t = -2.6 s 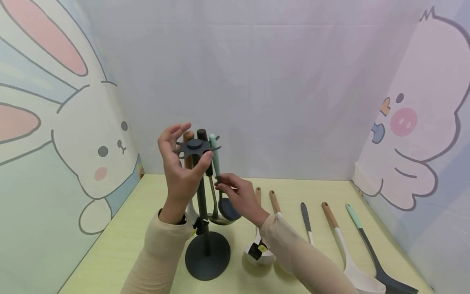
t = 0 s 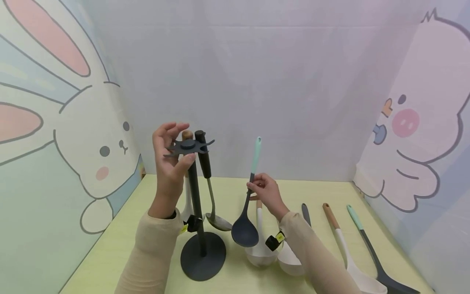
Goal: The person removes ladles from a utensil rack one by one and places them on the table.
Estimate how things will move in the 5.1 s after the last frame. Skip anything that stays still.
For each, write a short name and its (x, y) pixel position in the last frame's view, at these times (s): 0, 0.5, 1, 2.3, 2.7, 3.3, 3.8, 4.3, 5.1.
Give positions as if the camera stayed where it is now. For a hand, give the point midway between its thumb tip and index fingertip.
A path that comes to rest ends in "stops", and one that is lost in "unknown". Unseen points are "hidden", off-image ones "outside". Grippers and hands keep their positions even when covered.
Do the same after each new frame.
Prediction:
dark ladle with mint handle: (250, 192) (245, 198) (238, 206) (236, 221) (237, 222) (237, 225) stops
right hand: (249, 185) (244, 192) (238, 199) (235, 214) (235, 218) (236, 224) (236, 226) (237, 226) (241, 209)

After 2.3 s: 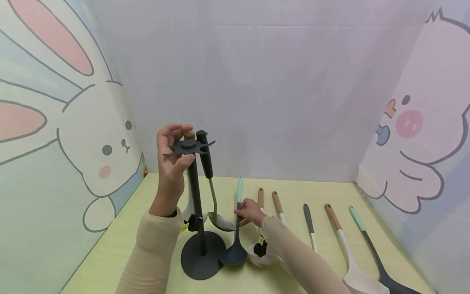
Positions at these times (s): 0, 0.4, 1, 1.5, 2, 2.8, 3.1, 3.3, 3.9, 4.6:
right hand: (236, 214) (237, 218) (237, 223) (238, 226) (238, 226) (243, 209) (245, 199) (245, 192) (245, 177) (223, 192)

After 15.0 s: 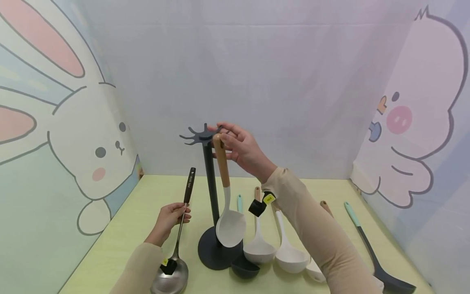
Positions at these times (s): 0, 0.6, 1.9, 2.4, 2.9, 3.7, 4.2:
left hand: (185, 209) (187, 213) (186, 216) (186, 218) (185, 221) stops

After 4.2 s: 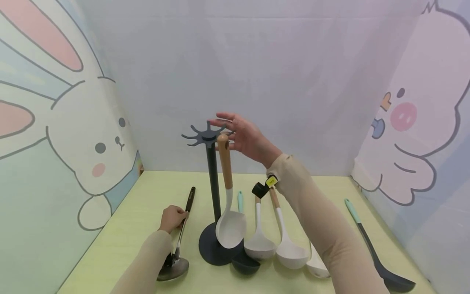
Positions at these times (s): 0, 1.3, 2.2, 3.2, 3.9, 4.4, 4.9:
white ladle with wooden handle: (229, 192) (229, 192) (226, 195) (219, 195) (216, 195) (215, 200) (213, 202)
black rotating utensil rack: (215, 194) (215, 187) (215, 188) (212, 184) (220, 214) (220, 218) (219, 199)
left hand: (185, 219) (222, 190) (230, 200) (222, 197) (220, 199) (219, 204) (216, 207)
right hand: (218, 117) (219, 121) (225, 125) stops

